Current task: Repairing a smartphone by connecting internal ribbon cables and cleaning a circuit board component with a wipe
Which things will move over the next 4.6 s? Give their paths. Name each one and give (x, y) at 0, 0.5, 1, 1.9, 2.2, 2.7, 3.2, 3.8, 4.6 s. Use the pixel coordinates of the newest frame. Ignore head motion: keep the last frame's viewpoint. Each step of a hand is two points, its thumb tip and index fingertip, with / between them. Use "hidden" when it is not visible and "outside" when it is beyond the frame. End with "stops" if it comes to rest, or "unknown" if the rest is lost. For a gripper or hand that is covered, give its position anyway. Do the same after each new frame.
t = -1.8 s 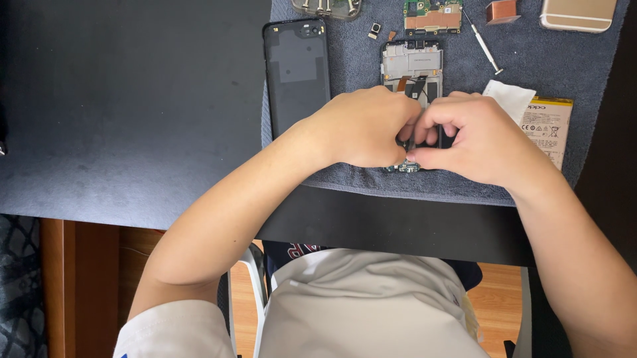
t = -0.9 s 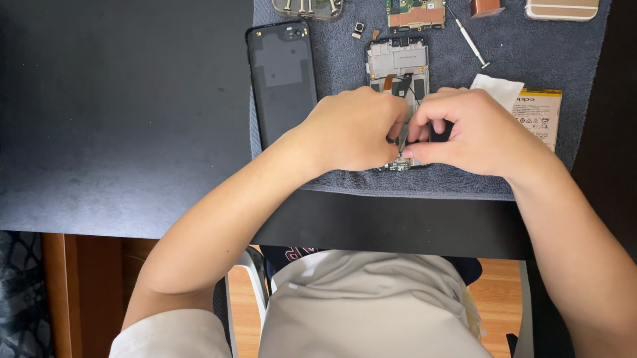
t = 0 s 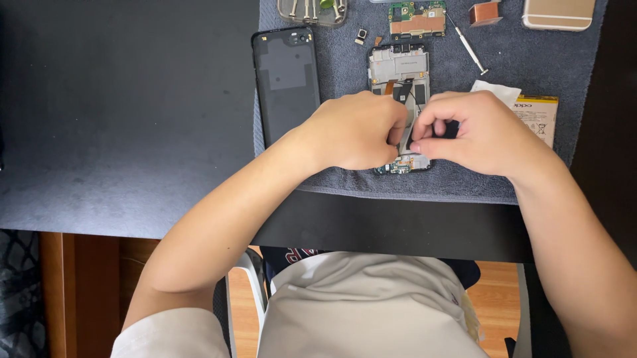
left hand: (382, 147)/(389, 149) (381, 149)/(390, 146) (378, 149)/(388, 147) (375, 148)/(386, 146) (372, 145)/(391, 142) (391, 145)/(390, 140) (391, 152)/(394, 137) (397, 154)/(389, 140) (391, 152)/(393, 141)
right hand: (413, 151)/(420, 145) (411, 152)/(418, 143) (415, 151)/(418, 138) (419, 149)/(422, 137) (415, 149)/(419, 142) (415, 149)/(419, 142) (414, 149)/(419, 141) (408, 155)/(411, 144) (402, 160)/(420, 142)

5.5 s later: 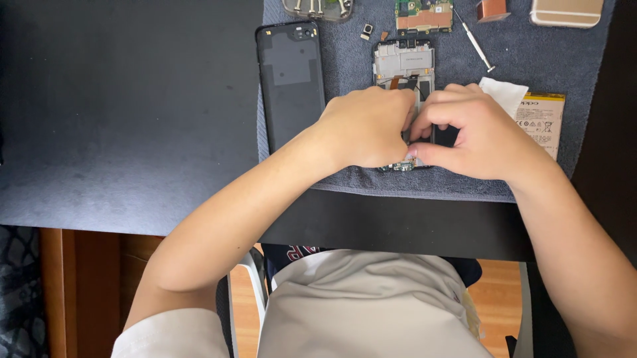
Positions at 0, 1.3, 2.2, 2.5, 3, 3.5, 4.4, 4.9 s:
black ribbon cable: (410, 86) (410, 85) (408, 86) (408, 88) (408, 87) (408, 87) (407, 93) (404, 99)
left hand: (403, 148)/(398, 130) (393, 148)/(397, 134) (395, 146)/(400, 132) (393, 145)/(401, 127) (399, 148)/(400, 133) (400, 147)/(400, 132) (399, 153)/(391, 153) (401, 153)/(393, 149)
right hand: (410, 153)/(415, 146) (408, 156)/(421, 151) (418, 150)/(421, 147) (415, 152)/(419, 148) (418, 149)/(420, 149) (416, 150)/(419, 149) (417, 148)/(419, 147) (426, 152)/(421, 145)

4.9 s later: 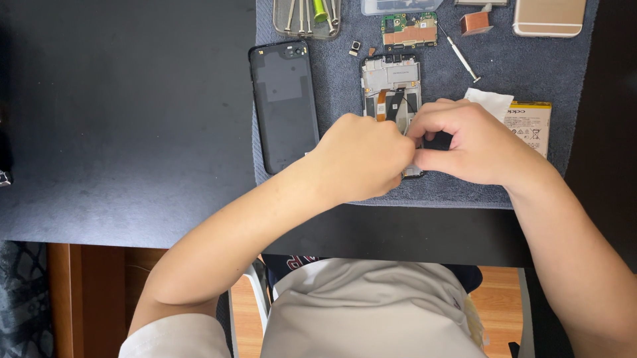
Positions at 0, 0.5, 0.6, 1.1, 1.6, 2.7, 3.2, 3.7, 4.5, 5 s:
left hand: (392, 162)/(384, 159) (390, 162)/(390, 149) (386, 158)/(386, 158) (384, 152)/(375, 159) (380, 143)/(379, 155) (388, 146)/(382, 159) (383, 154)/(381, 164) (381, 151)/(377, 161) (380, 158)/(376, 165) (367, 154)/(374, 166)
right hand: (417, 161)/(411, 155) (411, 159)/(409, 155) (406, 158)/(408, 157) (407, 157)/(410, 156) (407, 158)/(406, 155) (405, 157)/(407, 156) (406, 157)/(407, 155) (397, 165)/(405, 155) stops

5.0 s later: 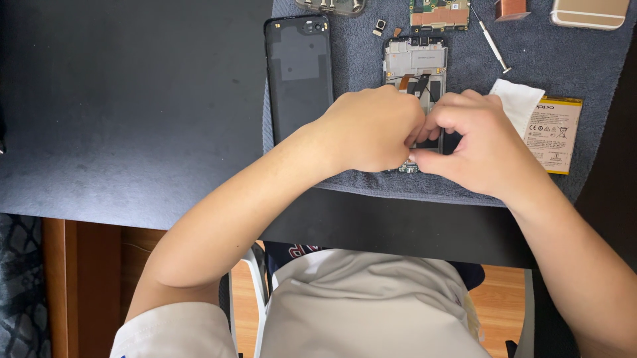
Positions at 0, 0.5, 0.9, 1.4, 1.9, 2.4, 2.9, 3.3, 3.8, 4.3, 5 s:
left hand: (387, 144)/(392, 157) (398, 148)/(400, 154) (395, 145)/(402, 149) (391, 142)/(399, 151) (403, 142)/(399, 148) (407, 142)/(402, 141) (407, 146)/(407, 142) (411, 154)/(405, 141) (407, 151)/(404, 137) (414, 150)/(411, 136) (414, 149)/(411, 139)

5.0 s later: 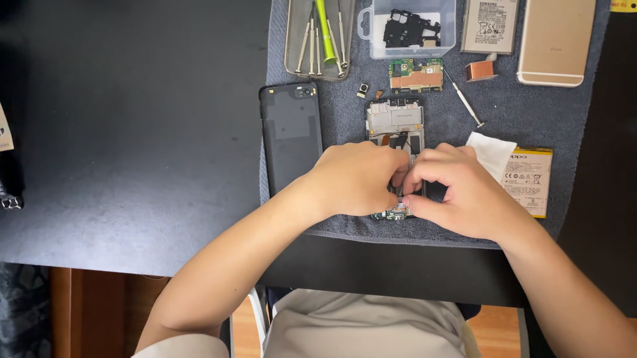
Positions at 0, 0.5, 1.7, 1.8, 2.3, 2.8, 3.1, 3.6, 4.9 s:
black ribbon cable: (398, 144) (399, 145) (400, 143) (400, 143) (400, 142) (398, 143) (400, 143) (396, 169) (396, 170)
left hand: (393, 200)/(391, 190) (394, 202)/(397, 187) (391, 192)/(393, 193) (389, 191)/(392, 192) (386, 193)/(395, 187) (381, 194)/(394, 186) (385, 192)/(394, 187) (377, 163)/(377, 164) (370, 193)/(367, 195)
right hand: (407, 204)/(409, 201) (408, 201)/(409, 196) (397, 207)/(410, 194) (401, 207)/(410, 195) (413, 201)/(413, 195) (415, 191)/(414, 186) (417, 198)/(416, 183) (422, 184)/(418, 164) (400, 205)/(406, 208)

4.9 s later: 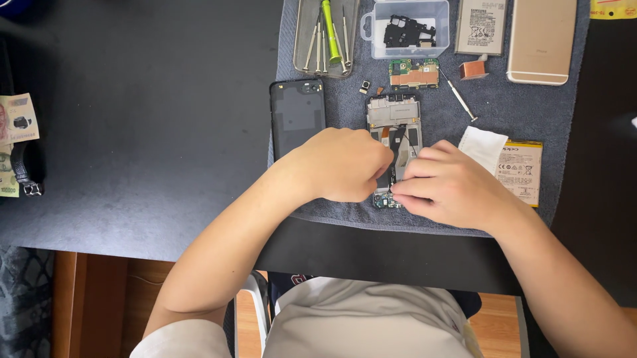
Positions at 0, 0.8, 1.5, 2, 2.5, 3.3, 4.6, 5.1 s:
opened smartphone chassis: (396, 151) (395, 151) (396, 150) (397, 150) (398, 151) (397, 149) (399, 170) (398, 181)
black ribbon cable: (393, 157) (393, 155) (393, 150) (406, 147) (401, 165) stops
white wipe: (483, 149) (483, 149) (483, 149) (483, 149) (483, 149) (483, 149) (469, 142) (468, 142)
left hand: (368, 179)/(365, 181) (368, 181)/(366, 185) (373, 183)/(370, 186) (384, 190)/(374, 186) (378, 140)/(372, 140) (365, 119)/(368, 121) (381, 146)/(374, 113) (385, 113)/(379, 91)
right hand: (396, 192)/(401, 195) (395, 190)/(406, 195) (397, 190)/(403, 193) (418, 179)/(417, 178) (416, 184)/(415, 188) (441, 146)/(437, 140) (473, 143)/(474, 137) (466, 144)/(477, 143)

